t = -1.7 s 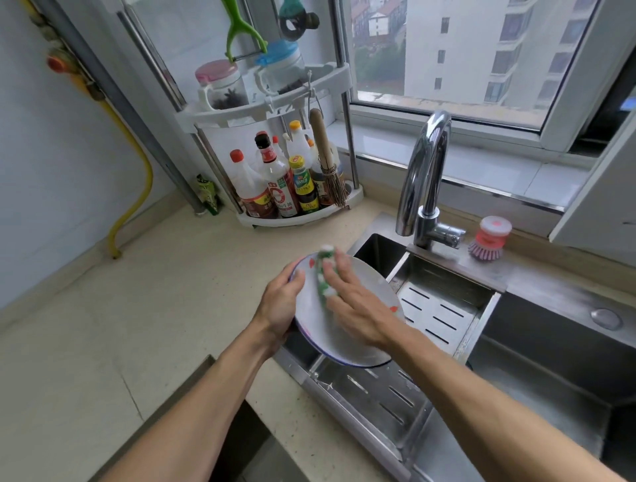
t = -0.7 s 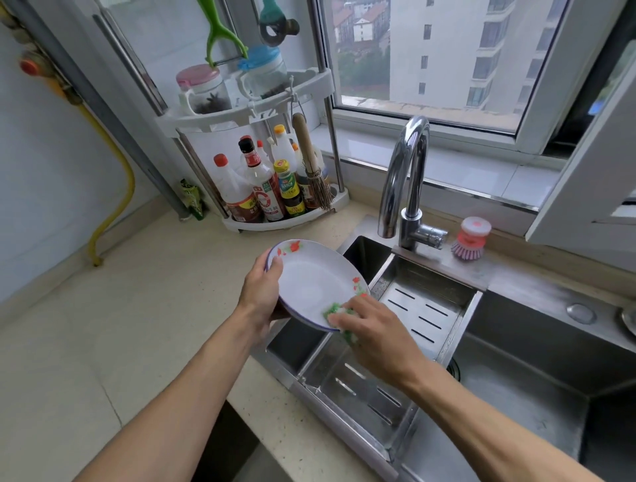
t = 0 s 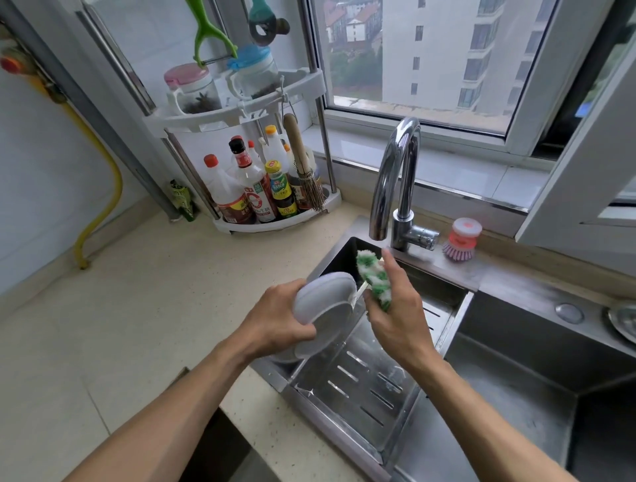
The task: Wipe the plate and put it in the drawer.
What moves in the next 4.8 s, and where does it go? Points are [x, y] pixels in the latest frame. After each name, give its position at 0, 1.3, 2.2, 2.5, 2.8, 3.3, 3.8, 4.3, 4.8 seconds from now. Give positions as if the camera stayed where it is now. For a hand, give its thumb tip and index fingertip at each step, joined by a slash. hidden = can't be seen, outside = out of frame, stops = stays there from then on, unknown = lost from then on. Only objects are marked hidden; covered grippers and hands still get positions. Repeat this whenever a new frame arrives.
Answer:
white plate with red flowers: [318, 316] [324, 337] [313, 338] [318, 331] [318, 337] [319, 325] [325, 322] [330, 323] [320, 335]
green and white dishcloth: [374, 277] [363, 313] [332, 296] [351, 314] [360, 322] [353, 307] [361, 303] [381, 314] [357, 307]
left hand: [317, 329]/[315, 297] [333, 335]/[327, 302] [328, 330]/[320, 300] [328, 332]/[318, 300] [327, 338]/[324, 302] [332, 325]/[328, 287] [339, 323]/[332, 286] [336, 331]/[327, 289] [332, 340]/[331, 309]
right hand: [363, 290]/[379, 244] [351, 269]/[342, 285] [330, 270]/[319, 263] [348, 265]/[335, 271] [341, 266]/[338, 286] [356, 264]/[340, 258] [362, 262]/[341, 258] [372, 265]/[361, 281] [357, 272]/[337, 267]

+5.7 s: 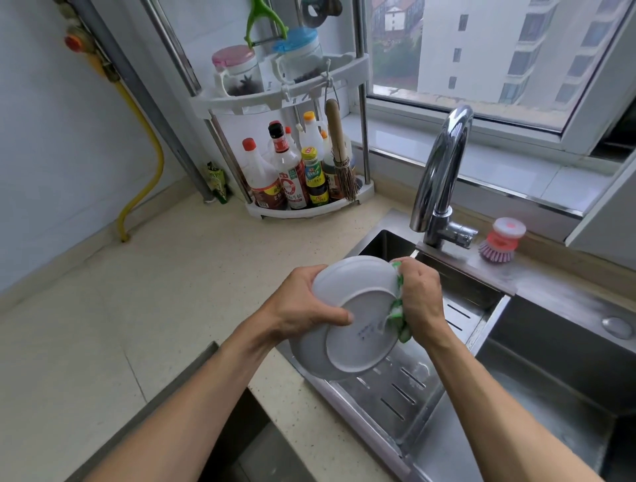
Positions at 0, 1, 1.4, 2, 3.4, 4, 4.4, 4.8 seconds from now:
white plate with red flowers: [348, 318] [347, 317] [339, 289] [331, 287] [334, 288] [332, 276] [341, 307] [315, 320]
green and white dishcloth: [399, 310] [384, 299] [378, 297] [360, 277] [353, 275] [361, 325] [381, 284] [361, 320]
left hand: [353, 324]/[352, 284] [358, 315]/[359, 287] [339, 278]/[325, 259] [338, 266]/[318, 257] [316, 245]/[320, 266] [306, 238]/[312, 258] [355, 278]/[344, 291] [319, 342]/[293, 344]
right hand: [401, 261]/[384, 273] [392, 265]/[372, 252] [388, 264]/[387, 243] [363, 264]/[360, 225] [357, 286]/[347, 260] [375, 303]/[364, 290] [382, 256]/[359, 242] [329, 300]/[333, 304]

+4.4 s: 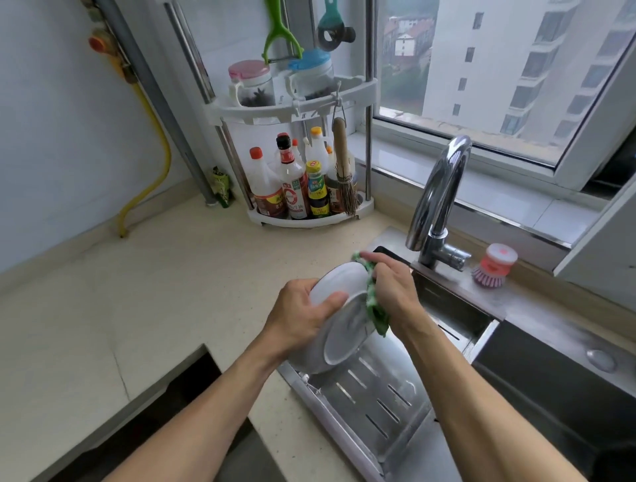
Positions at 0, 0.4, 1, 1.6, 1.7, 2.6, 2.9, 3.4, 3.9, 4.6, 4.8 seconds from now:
white plate with red flowers: [334, 318] [307, 329] outside outside outside outside outside outside outside outside outside
green and white dishcloth: [375, 298] [352, 332] outside outside outside outside outside outside outside outside outside
left hand: [350, 290]/[338, 302] [310, 351]/[284, 350] outside outside outside outside outside outside outside outside outside
right hand: [377, 271]/[356, 255] [323, 310]/[326, 315] [136, 481]/[142, 438] outside outside outside outside outside outside outside outside

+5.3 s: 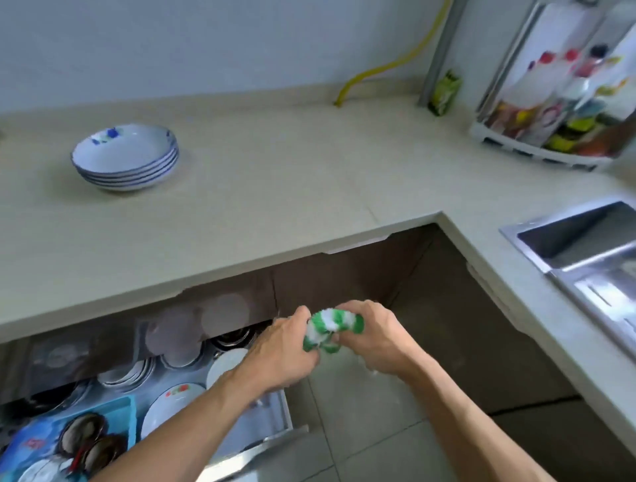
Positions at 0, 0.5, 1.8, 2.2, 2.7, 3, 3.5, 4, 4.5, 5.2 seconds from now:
green and white dishcloth: [331, 327] outside outside outside outside outside outside outside outside [478, 160]
left hand: [317, 344]/[306, 328] outside outside outside outside outside outside outside outside [491, 178]/[477, 158]
right hand: [331, 336]/[331, 311] outside outside outside outside outside outside outside outside [495, 131]/[491, 156]

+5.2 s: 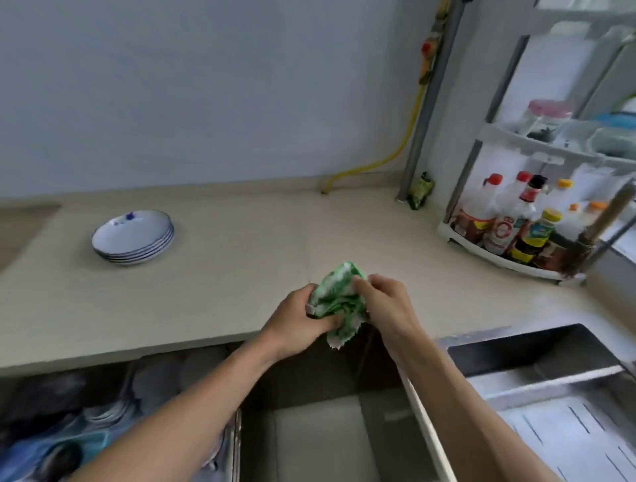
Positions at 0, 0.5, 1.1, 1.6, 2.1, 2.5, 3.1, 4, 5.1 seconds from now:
green and white dishcloth: [338, 301] [204, 252] [202, 226] [196, 243] [190, 239] [194, 230] [325, 270] outside [618, 333]
white plate with blue flowers: [131, 233] [131, 233] [131, 233] [135, 232] [132, 228] [141, 210] [279, 222] [564, 343] [627, 384]
left hand: [344, 319]/[338, 299] [190, 242]/[203, 248] [132, 238]/[127, 237] [118, 254]/[99, 255] [111, 256]/[103, 256] [115, 236]/[102, 228] [239, 218]/[248, 216] [549, 299]/[534, 295] [589, 298]/[577, 333]
right hand: [354, 278]/[352, 298] [226, 227]/[216, 236] [188, 204]/[208, 194] [162, 232]/[176, 231] [165, 228]/[171, 230] [177, 212]/[182, 216] [317, 238]/[319, 242] outside [575, 339]/[589, 314]

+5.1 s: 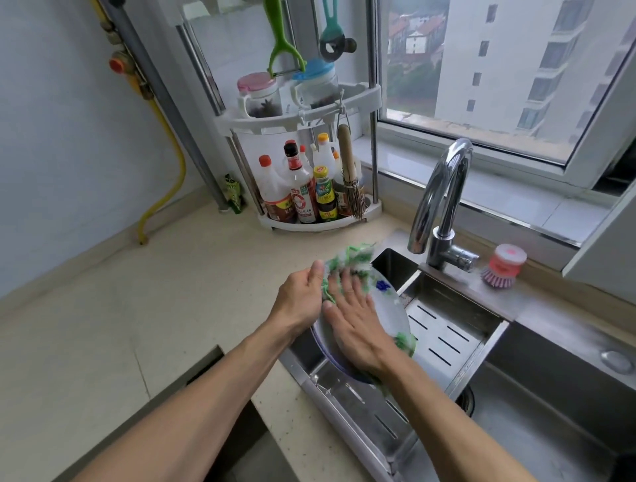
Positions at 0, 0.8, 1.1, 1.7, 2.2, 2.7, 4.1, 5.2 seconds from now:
green and white dishcloth: [353, 273] [352, 272] [347, 308] [340, 317] [332, 332] [322, 305] [334, 303] [329, 298]
white plate with blue flowers: [366, 318] [368, 299] [345, 284] [351, 283] [335, 276] [340, 285] [339, 275] [336, 271]
left hand: [318, 256]/[326, 291] [328, 248]/[332, 280] [303, 235]/[309, 266] [305, 236]/[311, 266] [302, 269]/[309, 251] [306, 261]/[315, 260] [305, 269]/[292, 245] [313, 284]/[296, 247]
right hand: [323, 300]/[329, 268] [330, 298]/[328, 265] [362, 357]/[340, 305] [351, 339]/[337, 310] [353, 321]/[354, 325] [313, 316]/[313, 273] [346, 326]/[331, 294] [349, 318]/[334, 308]

